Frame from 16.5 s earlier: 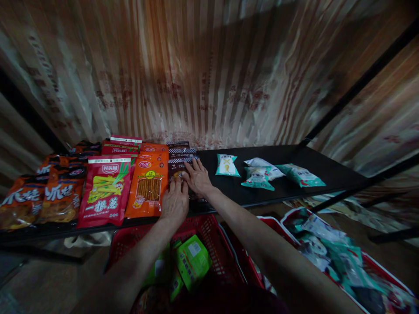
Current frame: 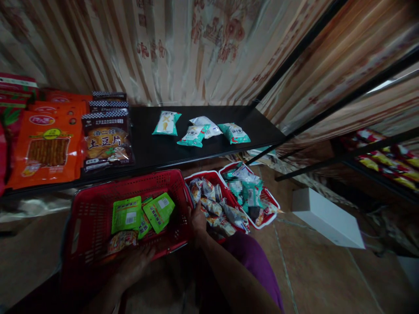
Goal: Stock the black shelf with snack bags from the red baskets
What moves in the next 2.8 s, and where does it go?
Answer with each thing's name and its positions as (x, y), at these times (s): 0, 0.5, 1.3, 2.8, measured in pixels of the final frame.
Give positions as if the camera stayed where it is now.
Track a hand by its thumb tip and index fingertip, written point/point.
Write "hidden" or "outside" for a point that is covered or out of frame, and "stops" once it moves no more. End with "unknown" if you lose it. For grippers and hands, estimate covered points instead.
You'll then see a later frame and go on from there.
large red basket: (130, 222) (133, 220) (131, 220) (107, 231)
red basket with white rim: (215, 206) (217, 207) (215, 206) (197, 211)
left hand: (141, 261)/(154, 252) (141, 261)/(154, 251) (141, 260)/(153, 250) (117, 269)/(133, 257)
right hand: (191, 209)/(201, 202) (191, 208)/(201, 202) (191, 208)/(201, 202) (172, 214)/(182, 204)

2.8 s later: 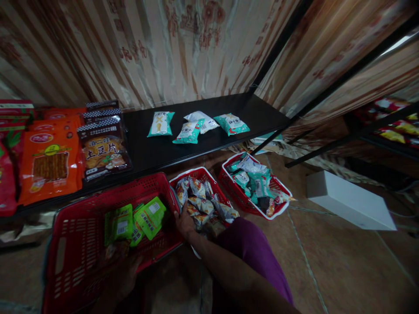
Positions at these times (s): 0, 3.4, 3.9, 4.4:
large red basket: (115, 235) (119, 223) stops
left hand: (128, 272)/(143, 258) (181, 198)/(184, 190) (181, 199)/(185, 193) (177, 195)/(186, 192)
right hand: (177, 213)/(186, 202) (178, 219)/(175, 214) (182, 215)/(179, 213) (186, 204)/(189, 203)

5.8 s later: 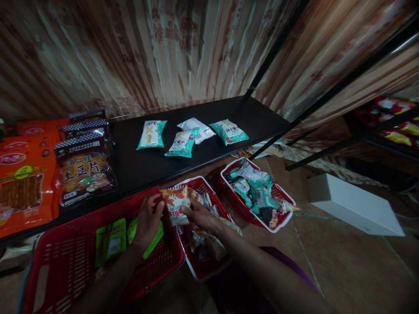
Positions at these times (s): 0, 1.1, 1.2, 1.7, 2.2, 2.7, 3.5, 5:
white and orange snack bag: (177, 205) (182, 230) (180, 226) (176, 213) (177, 214) (186, 222) (171, 216) (163, 220)
left hand: (163, 201)/(161, 196) (167, 220)/(168, 220) (165, 219)/(165, 220) (167, 226)/(166, 219) (161, 223)/(165, 226) (173, 240)/(180, 223) (168, 223)/(166, 214) (147, 212)/(146, 208)
right hand: (180, 207)/(177, 202) (185, 216)/(180, 212) (187, 201)/(183, 203) (187, 196)/(185, 192) (189, 190)/(189, 191) (187, 194)/(187, 195) (186, 191)/(184, 195) (179, 230)/(173, 222)

